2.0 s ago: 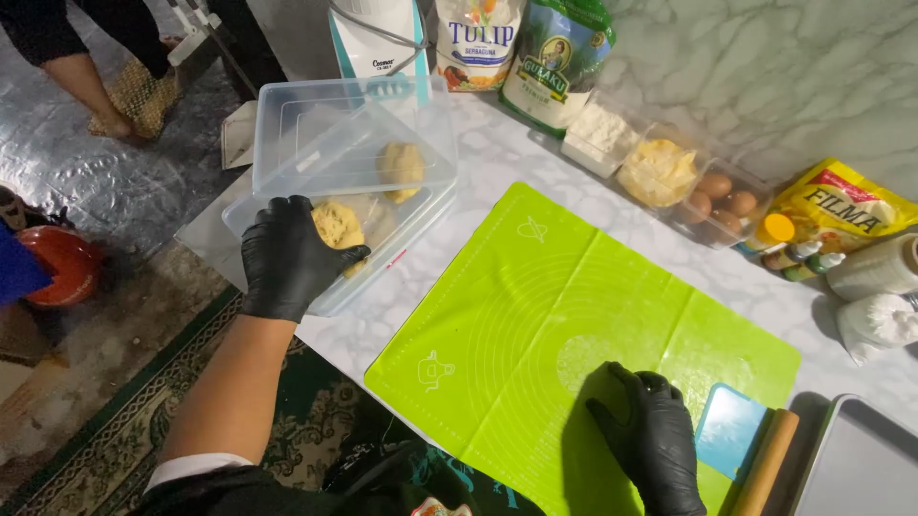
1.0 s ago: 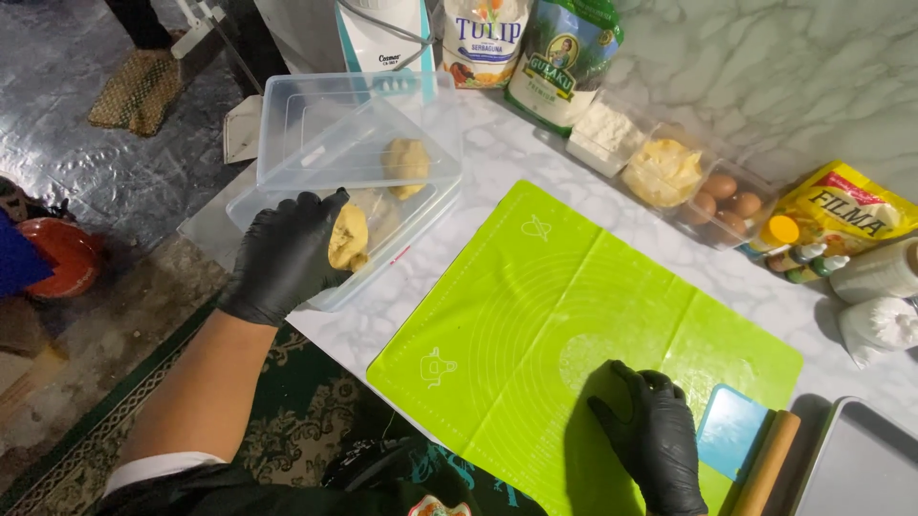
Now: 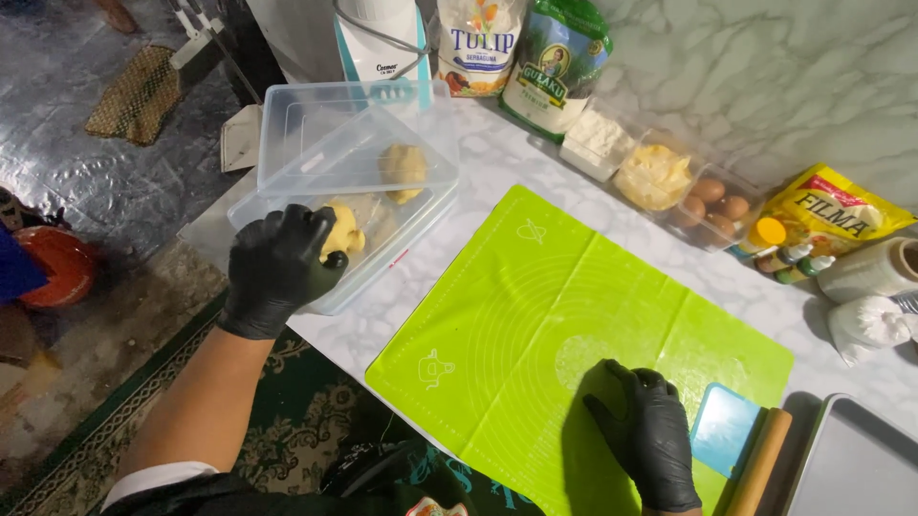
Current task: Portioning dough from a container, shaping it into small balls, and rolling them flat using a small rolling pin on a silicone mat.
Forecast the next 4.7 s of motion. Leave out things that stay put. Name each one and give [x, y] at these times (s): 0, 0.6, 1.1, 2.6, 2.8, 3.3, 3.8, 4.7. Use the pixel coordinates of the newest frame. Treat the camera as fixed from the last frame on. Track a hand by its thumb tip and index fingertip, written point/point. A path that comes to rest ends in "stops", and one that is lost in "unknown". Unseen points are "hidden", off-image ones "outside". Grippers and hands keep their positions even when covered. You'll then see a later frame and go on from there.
pale yellow dough piece: [340, 234] [585, 411] [597, 380] [589, 370] [580, 377] [645, 364] [609, 376] [901, 441]
clear plastic container lid: [357, 138] [357, 138] [357, 142] [343, 201] stops
left hand: [333, 241]/[321, 216] [558, 413]/[584, 382] [399, 225]/[424, 197] [455, 305]/[450, 276] [527, 386]/[538, 348] [539, 395]/[551, 355] [530, 414]/[544, 348] [534, 414]/[543, 345]
right hand: [591, 401]/[608, 363] [611, 407]/[589, 345] [581, 374]/[595, 362] [560, 377]/[593, 323] [555, 393]/[564, 350] [633, 349]/[642, 334] [581, 393]/[625, 353] [700, 358]/[693, 339]

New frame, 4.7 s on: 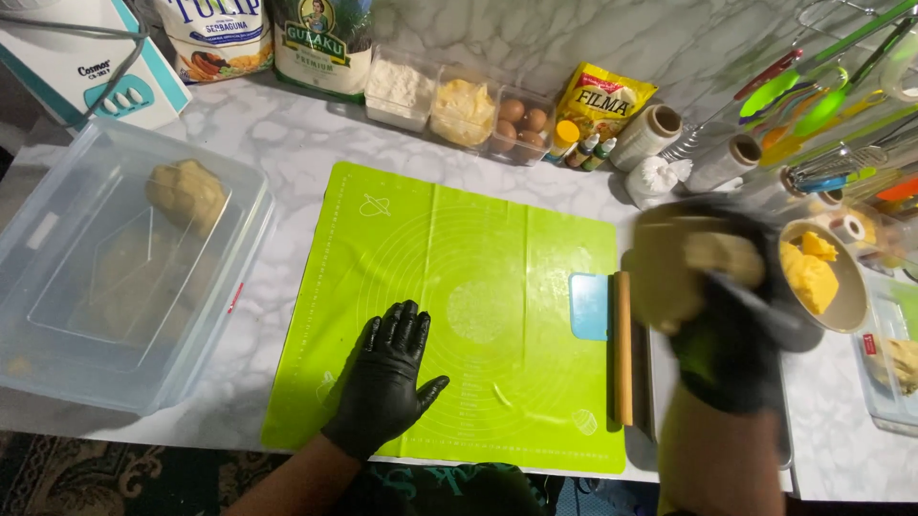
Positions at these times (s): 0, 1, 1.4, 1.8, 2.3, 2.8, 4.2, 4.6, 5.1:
pale yellow dough piece: [696, 269] [477, 303] [517, 285] [482, 313] [471, 306] [480, 317] [505, 321] [482, 311] [473, 303]
right hand: [555, 268]/[545, 253] [450, 301]/[462, 302] [538, 261]/[529, 252] [481, 306]/[479, 286] [449, 296]/[463, 303] [454, 271]/[454, 246] [517, 290]/[496, 279] [489, 273]/[494, 238] [445, 310]/[458, 297]

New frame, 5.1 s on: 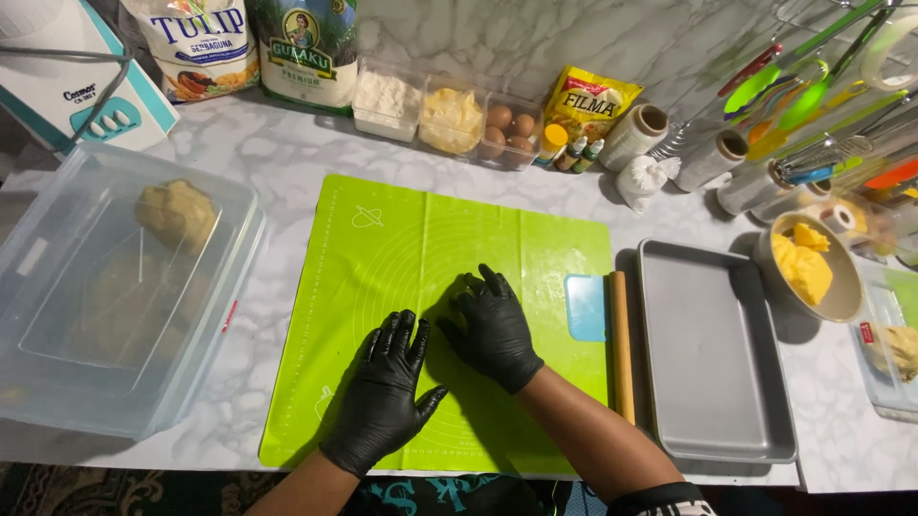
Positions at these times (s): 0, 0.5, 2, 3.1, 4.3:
right hand: [440, 320]/[452, 306] [481, 278]/[467, 250] [476, 301]/[471, 282] [455, 327]/[481, 279] [470, 308]/[474, 293]

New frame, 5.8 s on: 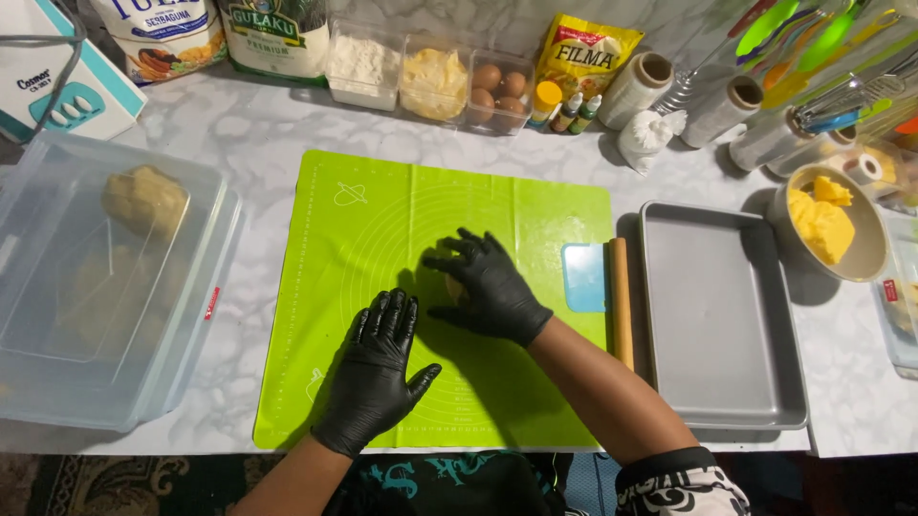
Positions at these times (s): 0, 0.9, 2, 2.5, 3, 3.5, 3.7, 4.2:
pale yellow dough piece: [462, 290] [460, 299] [458, 268] [473, 302] [473, 290] [466, 288] [469, 280] [482, 298]
right hand: [428, 316]/[423, 259] [460, 273]/[445, 254] [424, 256]/[438, 268] [445, 311]/[460, 300] [459, 281]/[467, 240] [433, 281]/[455, 284] [444, 267]/[457, 278] [487, 276]/[477, 247]

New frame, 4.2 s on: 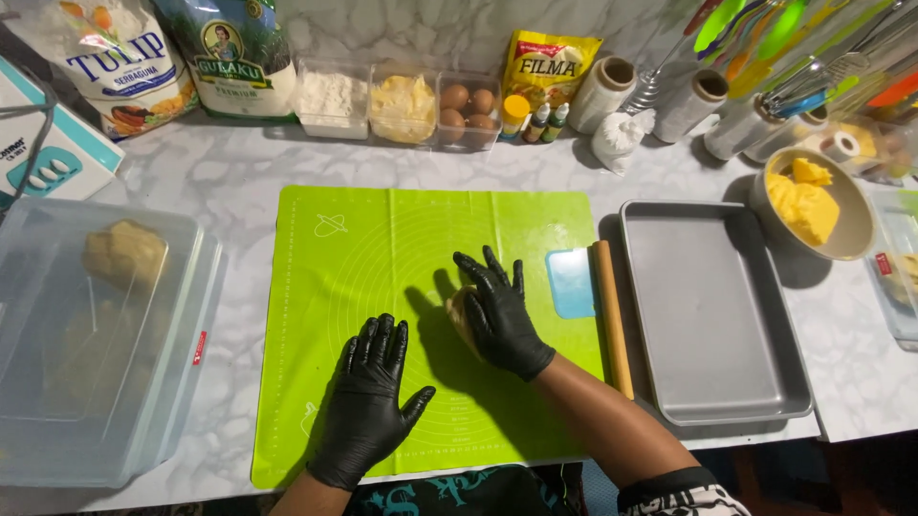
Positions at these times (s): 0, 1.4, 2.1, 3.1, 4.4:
pale yellow dough piece: [465, 315] [474, 311] [462, 311] [480, 332] [449, 290]
right hand: [467, 294]/[455, 265] [479, 279]/[470, 269] [461, 286]/[450, 257] [468, 308]/[460, 269] [420, 278]/[438, 283]

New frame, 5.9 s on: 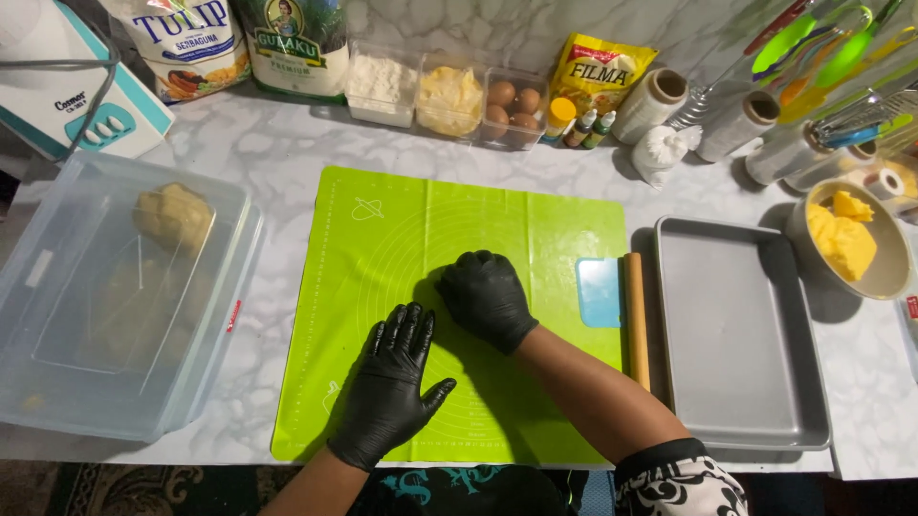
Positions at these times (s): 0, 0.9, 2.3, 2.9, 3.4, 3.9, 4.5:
pale yellow dough piece: [468, 290] [481, 303] [484, 327] [478, 293] [456, 269] [490, 322] [475, 307]
right hand: [438, 277]/[456, 287] [478, 253]/[488, 207] [485, 290]/[471, 284] [485, 245]/[471, 225] [431, 258]/[441, 265] [478, 300]/[472, 285] [453, 261]/[456, 218]

